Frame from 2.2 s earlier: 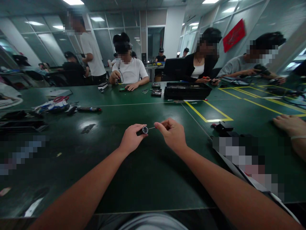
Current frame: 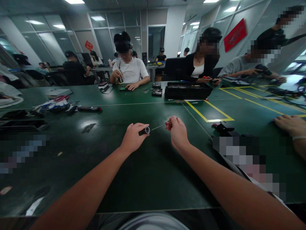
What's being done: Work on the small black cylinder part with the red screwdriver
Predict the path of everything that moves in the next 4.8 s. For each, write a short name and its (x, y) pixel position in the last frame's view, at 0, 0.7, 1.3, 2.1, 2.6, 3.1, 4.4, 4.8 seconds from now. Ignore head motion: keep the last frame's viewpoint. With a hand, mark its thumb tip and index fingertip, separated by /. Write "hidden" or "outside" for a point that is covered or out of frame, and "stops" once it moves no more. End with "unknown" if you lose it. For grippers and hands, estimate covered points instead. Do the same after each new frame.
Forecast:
red screwdriver: (165, 124) (161, 124) (159, 125) (159, 127) (164, 124) (162, 124) (159, 125) (157, 127)
right hand: (172, 115)/(169, 120) (163, 117)/(163, 123) (161, 120)/(159, 122) (162, 121)/(158, 118) (169, 116)/(168, 122) (166, 117)/(164, 121) (161, 121)/(160, 124) (159, 124)/(155, 123)

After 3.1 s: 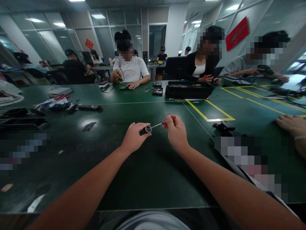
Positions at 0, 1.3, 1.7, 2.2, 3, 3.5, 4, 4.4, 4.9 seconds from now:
right hand: (167, 116)/(165, 120) (162, 120)/(161, 124) (160, 124)/(156, 122) (162, 122)/(158, 119) (171, 115)/(168, 120) (165, 117)/(163, 120) (161, 121)/(160, 123) (162, 121)/(158, 118) (168, 116)/(165, 121)

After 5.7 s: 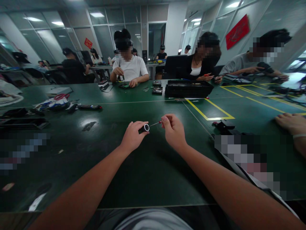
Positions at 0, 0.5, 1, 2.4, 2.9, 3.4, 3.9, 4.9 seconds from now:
red screwdriver: (160, 122) (159, 123) (159, 123) (160, 123) (165, 121) (160, 122) (164, 120) (168, 119)
left hand: (147, 132)/(149, 122) (146, 131)/(148, 122) (147, 131)/(148, 122) (147, 132)/(149, 123) (146, 131)/(149, 122) (146, 131)/(150, 122) (146, 132)/(149, 122) (146, 128)/(145, 117)
right hand: (164, 117)/(161, 120) (162, 119)/(160, 121) (163, 118)/(161, 120) (163, 118)/(160, 118) (170, 114)/(168, 119) (164, 116)/(162, 118) (169, 115)/(166, 117) (171, 112)/(171, 115)

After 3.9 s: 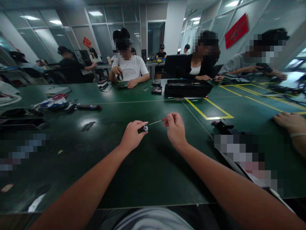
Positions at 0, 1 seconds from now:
left hand: (146, 132)/(148, 122) (146, 127)/(145, 116)

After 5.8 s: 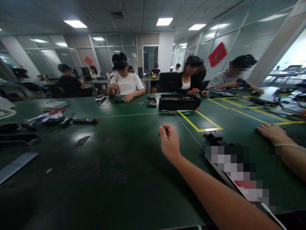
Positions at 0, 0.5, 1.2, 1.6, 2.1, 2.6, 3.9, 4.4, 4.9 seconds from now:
small black cylinder with silver rim: hidden (33, 155) (134, 140) (133, 142) (134, 142) (134, 142) (137, 144) stops
red screwdriver: (159, 134) (158, 133) (156, 133) (151, 136) (148, 138) (149, 138) (150, 140) (156, 136) (151, 138)
right hand: (160, 127)/(159, 129) (158, 128)/(156, 128) (158, 128)/(157, 128) (155, 132)/(152, 130) (149, 135)/(152, 140) (150, 138)/(147, 138) (153, 135)/(152, 133) (161, 128)/(159, 133) (152, 132)/(153, 138)

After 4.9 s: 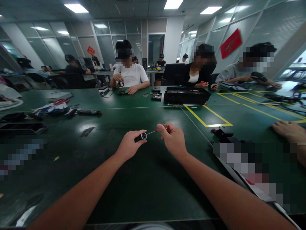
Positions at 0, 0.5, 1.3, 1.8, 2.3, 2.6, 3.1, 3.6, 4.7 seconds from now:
right hand: (158, 124)/(158, 131) (161, 126)/(157, 131) (164, 122)/(161, 126) (158, 125)/(165, 135) (158, 126)/(156, 132) (159, 129)/(156, 124) (160, 126)/(158, 127) (166, 122)/(162, 127) (159, 128)/(158, 130)

